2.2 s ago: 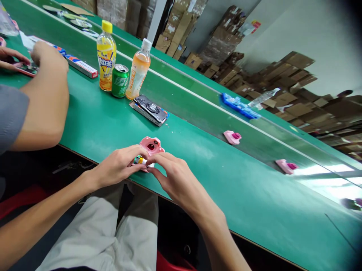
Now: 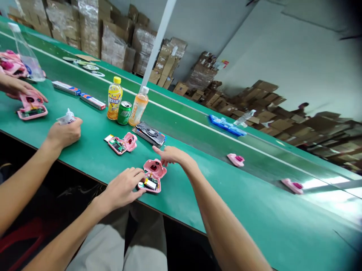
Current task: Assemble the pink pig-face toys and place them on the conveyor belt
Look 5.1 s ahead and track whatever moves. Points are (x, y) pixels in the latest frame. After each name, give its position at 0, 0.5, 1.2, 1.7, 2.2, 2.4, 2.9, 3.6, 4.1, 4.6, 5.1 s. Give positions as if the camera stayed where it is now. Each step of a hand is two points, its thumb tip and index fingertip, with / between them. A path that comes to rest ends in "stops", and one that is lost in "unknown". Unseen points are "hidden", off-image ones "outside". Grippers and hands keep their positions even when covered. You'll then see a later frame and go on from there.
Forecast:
pink pig-face toy camera: (152, 176) (178, 191) (204, 195) (235, 216) hidden (250, 223) (213, 195) (202, 141) (233, 151) stops
pink pig-face toy camera: (122, 144) (122, 144) (122, 144) (122, 144) (122, 144) (122, 144) (122, 144) (123, 149) (147, 171) (155, 167) (155, 169)
left hand: (144, 190)/(147, 181) (146, 186)/(145, 168) (140, 154)/(150, 152) (147, 160)/(152, 155) (163, 172)/(158, 164) (166, 173)/(157, 166) (155, 171)/(151, 168) (119, 137)/(119, 138) (130, 163)/(137, 160) (132, 166)/(135, 165) (138, 160)/(140, 162)
right hand: (152, 152)/(163, 168) (146, 160)/(155, 163) (169, 147)/(166, 158) (166, 177)/(161, 172) (182, 189)/(170, 181) (181, 189)/(169, 182) (168, 185)/(168, 180) (197, 142)/(201, 146) (169, 170)/(167, 163) (138, 175)/(134, 161) (135, 170)/(132, 165)

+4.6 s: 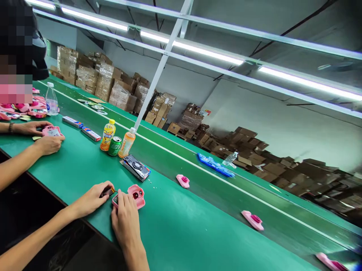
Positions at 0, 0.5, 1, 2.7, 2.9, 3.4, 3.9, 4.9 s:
pink pig-face toy camera: (132, 197) (130, 198) (123, 201) (126, 201) (126, 199) (122, 197) (119, 200) (124, 202)
left hand: (111, 193)/(113, 192) (116, 186)/(120, 190) (119, 194)/(122, 186) (120, 209)/(125, 196) (120, 211)/(126, 191) (119, 211)/(126, 187) (119, 200)/(121, 206) (120, 220)/(123, 210)
right hand: (115, 205)/(114, 188) (112, 198)/(110, 191) (118, 191)/(115, 193) outside/(169, 266) (121, 220)/(118, 211) (121, 212)/(117, 211) (128, 211)/(119, 206) (136, 214)/(133, 210)

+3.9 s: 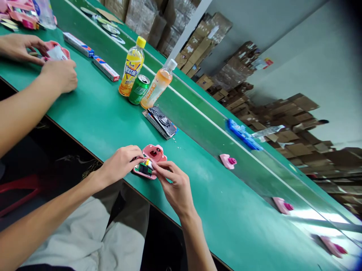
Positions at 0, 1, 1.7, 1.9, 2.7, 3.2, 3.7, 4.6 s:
pink pig-face toy camera: (150, 162) (152, 162) (152, 162) (152, 157) (168, 158) (167, 157) (169, 160) (161, 166)
left hand: (144, 158)/(146, 163) (144, 175)/(148, 167) (144, 171)/(149, 165) (146, 165)/(147, 151) (157, 148)/(161, 151) (160, 153)/(163, 146) (167, 156)/(161, 148) (158, 158)/(159, 153)
right hand: (155, 170)/(146, 164) (164, 175)/(160, 170) (149, 147)/(156, 148) (160, 142)/(160, 146) (183, 138)/(171, 140) (176, 164)/(164, 159) (182, 176)/(167, 161) (171, 175)/(168, 173)

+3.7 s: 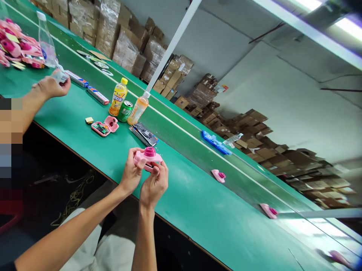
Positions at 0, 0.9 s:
pink pig-face toy camera: (148, 159) (144, 166)
right hand: (155, 167)/(148, 161) (151, 171)/(150, 172)

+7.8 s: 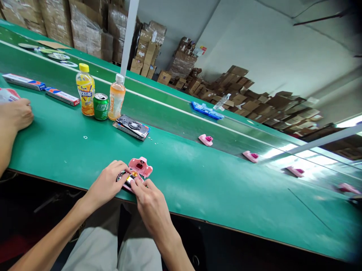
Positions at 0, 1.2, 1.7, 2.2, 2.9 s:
pink pig-face toy camera: (136, 173) (134, 177) (136, 157) (139, 154) (149, 163)
left hand: (129, 173)/(132, 175) (127, 186)/(129, 179) (125, 149)/(134, 143) (126, 146)/(133, 142) (144, 159)/(141, 154)
right hand: (137, 187)/(128, 182) (117, 153)/(128, 153) (139, 150)/(132, 146) (144, 156)/(143, 161) (162, 171)/(153, 168)

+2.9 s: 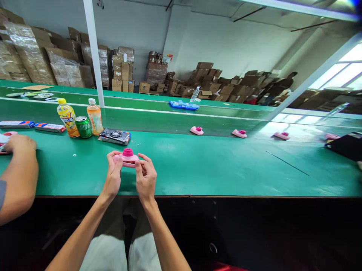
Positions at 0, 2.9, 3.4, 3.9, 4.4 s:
pink pig-face toy camera: (127, 159) (155, 124) stops
pink pig-face toy camera: (6, 142) (54, 157) (117, 168) (112, 170) (110, 167)
left hand: (120, 156)/(120, 154) (96, 159)/(87, 147) (106, 160)/(106, 156) (120, 159)/(116, 157) (115, 155)/(119, 159)

